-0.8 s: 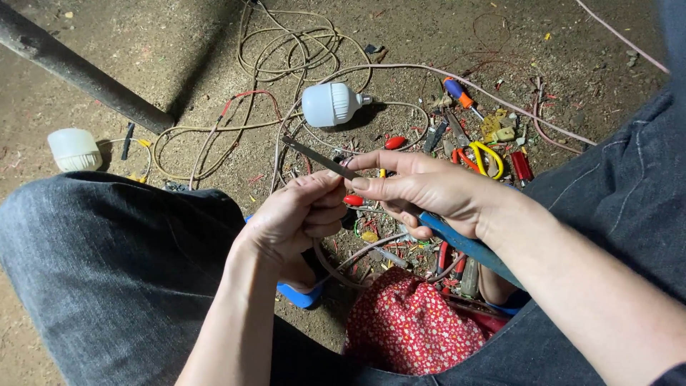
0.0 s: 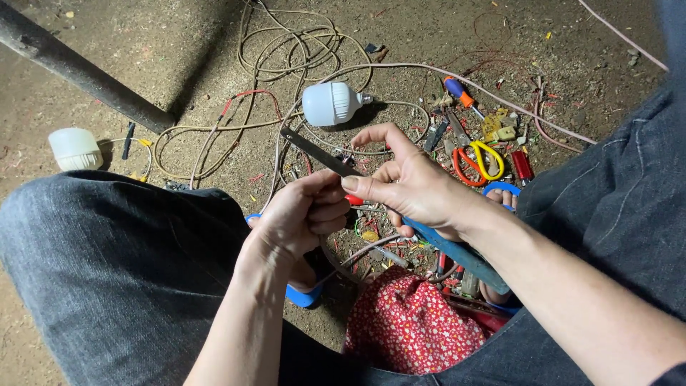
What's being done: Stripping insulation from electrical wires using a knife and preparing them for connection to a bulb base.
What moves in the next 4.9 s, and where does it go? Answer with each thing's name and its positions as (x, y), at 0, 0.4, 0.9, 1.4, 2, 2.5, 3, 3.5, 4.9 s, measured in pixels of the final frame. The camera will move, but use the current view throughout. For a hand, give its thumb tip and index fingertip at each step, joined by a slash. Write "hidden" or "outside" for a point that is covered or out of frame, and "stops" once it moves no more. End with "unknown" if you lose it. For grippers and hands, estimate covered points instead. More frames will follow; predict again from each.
knife with blue handle: (408, 221) (403, 220) (370, 184) (404, 225) (442, 177) (420, 204) (418, 197) (418, 199) (399, 227)
pinkish-grey electrical cable: (331, 258) (331, 258) (330, 256) (333, 259) (345, 255) (344, 252) (341, 248) (341, 249) (337, 262)
left hand: (334, 172)/(325, 187) (328, 165)/(317, 185) (326, 156)/(330, 175) (330, 165)/(342, 179) (325, 163)/(331, 175) (328, 161)/(338, 173) (322, 157)/(338, 166) (323, 159)/(341, 170) (343, 178)/(347, 193)
right hand: (348, 179)/(357, 144) (348, 183)/(346, 153) (344, 179)/(343, 149) (350, 170)/(349, 160) (423, 105)/(424, 115) (371, 121)/(374, 164) (365, 113)/(379, 156) (361, 124)/(375, 167) (354, 170)/(353, 177)

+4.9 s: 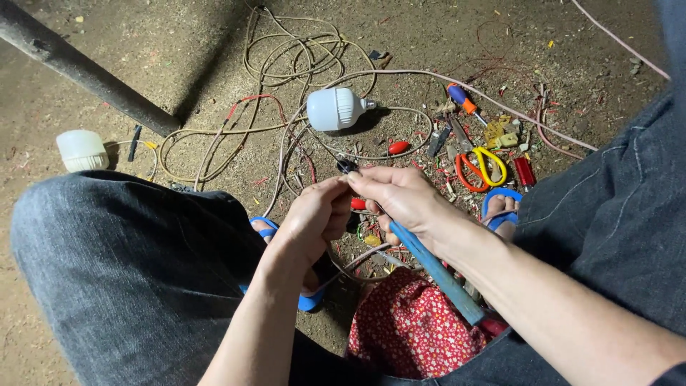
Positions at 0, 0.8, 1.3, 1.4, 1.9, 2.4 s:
knife with blue handle: (399, 229) (427, 199) (416, 211) (416, 212) (416, 214) (410, 217)
left hand: (344, 180)/(348, 195) (330, 162)/(340, 174) (326, 160)/(339, 173) (327, 160)/(338, 174) (327, 162)/(338, 175) (329, 166)/(339, 180)
right hand: (355, 172)/(354, 179) (373, 127)/(368, 153) (364, 147)/(354, 173) (364, 148)/(354, 172) (365, 153)/(358, 174) (364, 160)/(349, 172)

